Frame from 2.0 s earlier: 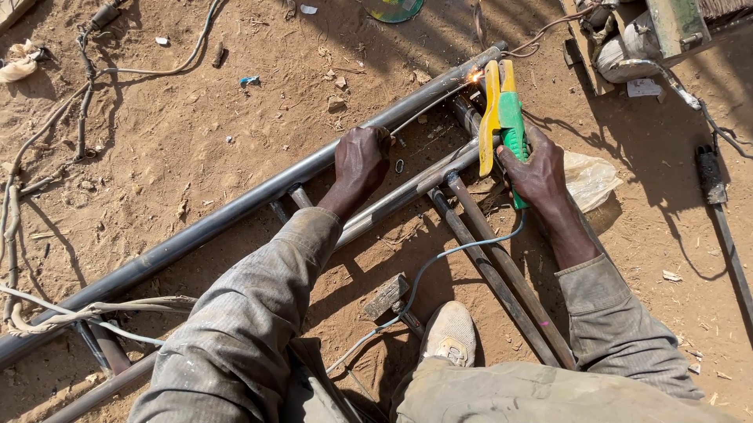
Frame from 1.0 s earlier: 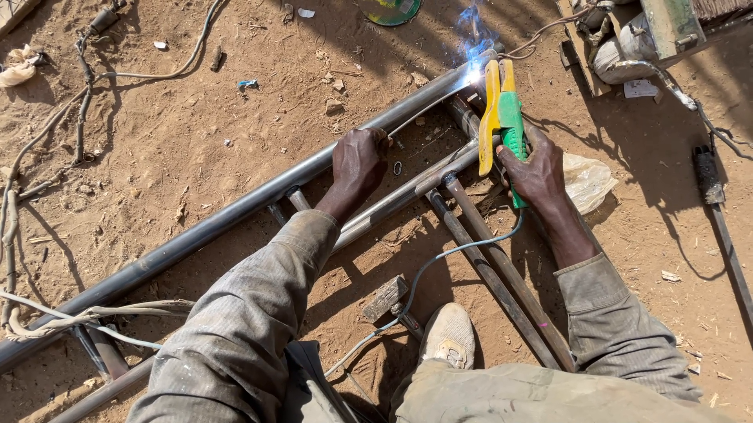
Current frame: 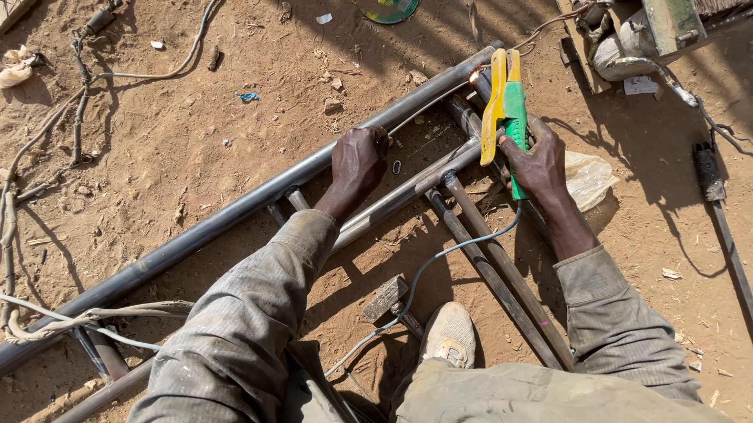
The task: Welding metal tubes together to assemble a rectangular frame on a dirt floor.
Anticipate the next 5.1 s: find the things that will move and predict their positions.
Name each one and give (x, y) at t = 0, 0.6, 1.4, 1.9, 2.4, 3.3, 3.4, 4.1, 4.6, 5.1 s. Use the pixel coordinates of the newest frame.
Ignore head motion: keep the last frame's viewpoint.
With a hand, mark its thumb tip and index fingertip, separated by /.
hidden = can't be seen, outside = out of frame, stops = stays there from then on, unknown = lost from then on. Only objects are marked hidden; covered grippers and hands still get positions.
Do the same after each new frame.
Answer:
left hand: (381, 144)/(384, 147) (381, 146)/(385, 146) (381, 147)/(384, 149) (381, 144)/(383, 149) (383, 142)/(389, 146) (391, 127)/(384, 141) (391, 127)/(384, 141) stops

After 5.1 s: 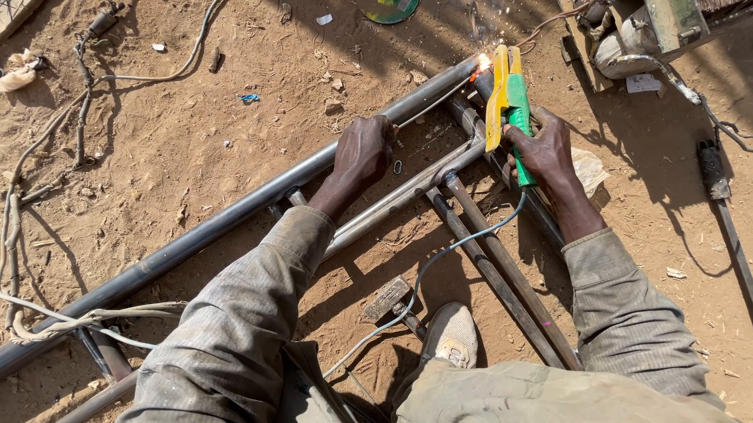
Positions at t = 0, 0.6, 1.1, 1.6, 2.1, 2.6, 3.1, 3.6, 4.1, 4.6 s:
thin welding rod: (432, 102) (433, 101) (432, 102) (434, 104) (433, 103) (430, 102) (429, 102) (425, 99) (415, 97) (297, 63)
left hand: (393, 133)/(384, 143) (394, 132)/(385, 142) (393, 132)/(385, 141) (393, 132)/(385, 141) (393, 131)/(385, 141) (391, 130)/(383, 139) (387, 130)/(379, 139) (383, 127)/(377, 137) (372, 123)/(365, 132) (265, 125)/(265, 137)
right hand: (507, 128)/(516, 115) (508, 126)/(516, 113) (507, 129)/(516, 115) (505, 122)/(516, 113) (506, 124)/(514, 117) (509, 121)/(516, 117) (499, 125)/(508, 119) (496, 131)/(505, 125) (491, 133)/(499, 121) (538, 102)/(514, 114)

